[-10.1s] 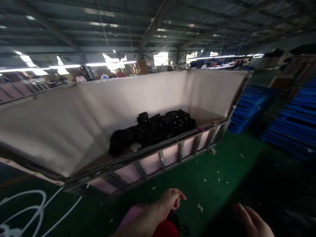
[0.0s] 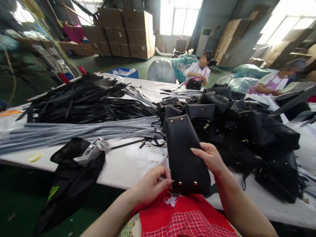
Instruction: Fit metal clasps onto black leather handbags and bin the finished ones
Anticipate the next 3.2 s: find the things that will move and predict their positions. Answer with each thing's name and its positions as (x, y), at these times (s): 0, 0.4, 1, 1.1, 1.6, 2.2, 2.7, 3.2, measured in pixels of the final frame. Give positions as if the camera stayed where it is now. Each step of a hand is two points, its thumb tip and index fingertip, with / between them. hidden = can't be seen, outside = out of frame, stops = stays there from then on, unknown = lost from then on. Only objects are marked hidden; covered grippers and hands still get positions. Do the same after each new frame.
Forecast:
black leather handbag with gold clasp: (186, 155) (189, 159) (197, 159) (198, 159) (205, 176) (191, 161) (190, 159) (191, 164)
left hand: (171, 180)/(168, 184) (166, 161)/(164, 160) (168, 164)/(169, 164) (169, 163)/(170, 164) (178, 160)/(179, 161) (194, 179)/(191, 178) (173, 140)/(170, 146) (175, 138)/(171, 139)
right hand: (192, 150)/(193, 156) (185, 174)/(188, 175) (206, 160)/(213, 154) (205, 163)/(210, 159) (201, 168)/(200, 170) (189, 158)/(188, 161) (182, 175)/(185, 176) (185, 179)/(180, 180)

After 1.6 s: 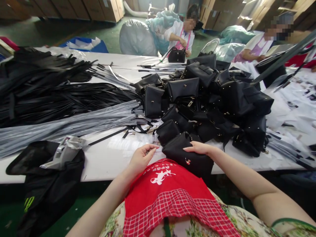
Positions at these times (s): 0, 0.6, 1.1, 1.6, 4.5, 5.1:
black leather handbag with gold clasp: (188, 155) (171, 147) (169, 146) (170, 151) (193, 139) (198, 139)
left hand: (157, 150)/(159, 149) (174, 165)/(171, 164) (147, 129)/(145, 137) (149, 126)/(145, 129) (184, 147)/(180, 145) (183, 151)/(177, 156)
right hand: (184, 149)/(184, 150) (169, 145)/(168, 147) (162, 163)/(167, 162) (165, 167)/(162, 168) (186, 140)/(179, 137) (187, 140)/(180, 140)

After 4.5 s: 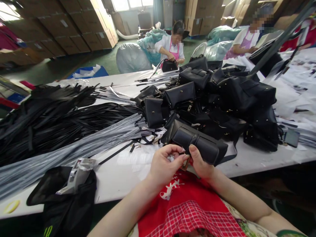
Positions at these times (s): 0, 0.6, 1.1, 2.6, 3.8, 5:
black leather handbag with gold clasp: (195, 145) (200, 145) (200, 145) (170, 148) (224, 57) hidden
black leather handbag with gold clasp: (168, 134) (168, 134) (168, 134) (168, 134) (168, 134) (180, 142)
left hand: (187, 156)/(183, 154) (186, 160)/(182, 166) (170, 154)/(166, 158) (134, 160)/(131, 162) (123, 166)/(123, 168) (161, 154)/(163, 150)
right hand: (189, 147)/(181, 145) (190, 148)/(183, 148) (191, 141)/(187, 146) (188, 148)/(189, 151) (246, 37)/(237, 39) (183, 131)/(185, 136)

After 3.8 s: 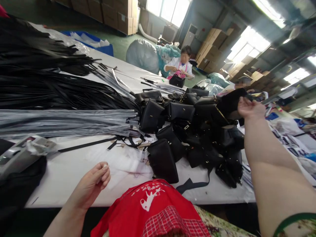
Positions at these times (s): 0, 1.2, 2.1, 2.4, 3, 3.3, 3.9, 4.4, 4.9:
black leather handbag with gold clasp: (163, 160) (180, 160) (168, 173) (168, 173) (193, 154) (185, 144) (181, 142) (181, 149) (187, 161)
left hand: (111, 167)/(107, 170) (166, 168)/(167, 164) (164, 181)/(164, 180) (163, 195)/(160, 197) (139, 177)/(135, 177) (158, 173)/(164, 171) (185, 176)/(184, 173) (173, 169)/(168, 169) (150, 137)/(149, 133)
right hand: (251, 99)/(247, 98) (191, 152)/(189, 156) (175, 167)/(177, 174) (175, 165)/(174, 170) (208, 135)/(204, 134) (204, 130)/(201, 130) (201, 130)/(199, 130) (202, 133)/(198, 132) (203, 137)/(202, 136)

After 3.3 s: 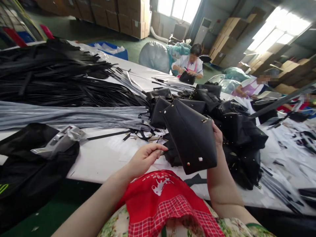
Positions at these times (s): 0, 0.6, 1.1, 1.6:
black leather handbag with gold clasp: (191, 135) (186, 132) (186, 139) (191, 149)
left hand: (162, 153)/(167, 152) (187, 158)/(186, 156) (175, 148)/(170, 150) (156, 124)/(156, 121)
right hand: (210, 121)/(207, 120) (206, 120)/(204, 120) (207, 123)/(203, 122) (208, 127)/(207, 126)

